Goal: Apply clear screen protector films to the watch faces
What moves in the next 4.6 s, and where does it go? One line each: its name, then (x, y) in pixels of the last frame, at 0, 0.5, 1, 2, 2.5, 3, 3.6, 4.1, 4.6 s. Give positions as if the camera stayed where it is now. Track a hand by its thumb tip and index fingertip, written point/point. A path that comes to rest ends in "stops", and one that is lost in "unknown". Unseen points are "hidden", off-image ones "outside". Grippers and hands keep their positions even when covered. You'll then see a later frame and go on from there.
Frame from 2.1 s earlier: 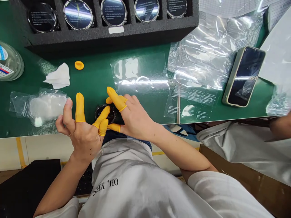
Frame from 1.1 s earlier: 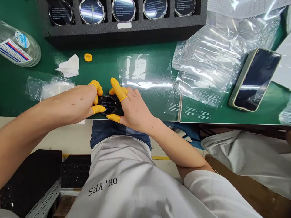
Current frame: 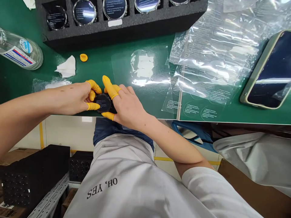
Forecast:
round black watch with printed film: (103, 103) (104, 104) (103, 106) (96, 123) (95, 123) (95, 123) (95, 122) (96, 122) (100, 116)
left hand: (101, 107)/(90, 101) (101, 99)/(98, 93) (103, 116)/(104, 101) (97, 118)/(97, 110) (94, 117)/(96, 111) (101, 121)/(100, 110) (101, 120)/(100, 109) (104, 121)/(102, 110) (101, 122)/(94, 105)
right hand: (102, 110)/(103, 94) (103, 112)/(103, 89) (101, 116)/(102, 76) (94, 129)/(81, 114) (94, 128)/(83, 116) (95, 128)/(84, 117) (99, 127)/(82, 113) (101, 127)/(85, 115) (99, 122)/(91, 103)

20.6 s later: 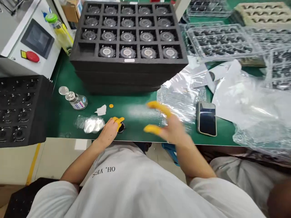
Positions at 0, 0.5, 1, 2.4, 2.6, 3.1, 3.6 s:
round black watch: (120, 127) (116, 126) (116, 126) (116, 122) stops
small plastic bag of round films: (91, 124) (91, 124) (95, 123) (222, 208) (171, 147) (42, 106) (69, 83)
left hand: (117, 125)/(121, 123) (81, 117)/(77, 112) (97, 123)/(94, 115) (103, 102)/(110, 88) (110, 115)/(107, 103) (43, 114)/(39, 109) (56, 87)/(55, 83)
right hand: (147, 122)/(152, 97) (114, 134)/(114, 116) (113, 133)/(117, 115) outside/(236, 210) (184, 158)/(182, 141) (123, 128)/(123, 114) (122, 123)/(125, 113)

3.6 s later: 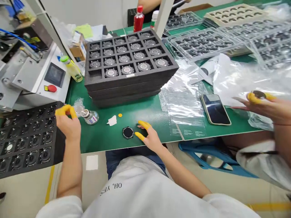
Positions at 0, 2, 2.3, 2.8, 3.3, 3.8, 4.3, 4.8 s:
round black watch: (128, 133) (130, 133) (131, 132) (134, 132) (131, 131) (132, 131) (132, 131) (136, 129)
small white wipe: (112, 121) (93, 118) (129, 131) (130, 128) (128, 134) (125, 128) (127, 134) hidden
left hand: (73, 107)/(71, 105) (93, 118)/(89, 114) (126, 134)/(126, 134) (130, 130)/(133, 132) (125, 137)/(128, 138) (125, 130)/(126, 133) (125, 136)/(129, 139) (124, 124)/(127, 119)
right hand: (135, 132)/(136, 122) (129, 141)/(127, 122) (129, 140)/(128, 121) (129, 139)/(129, 121) (130, 138)/(128, 123) (129, 139)/(129, 121) (129, 138)/(128, 125) (133, 141)/(138, 118)

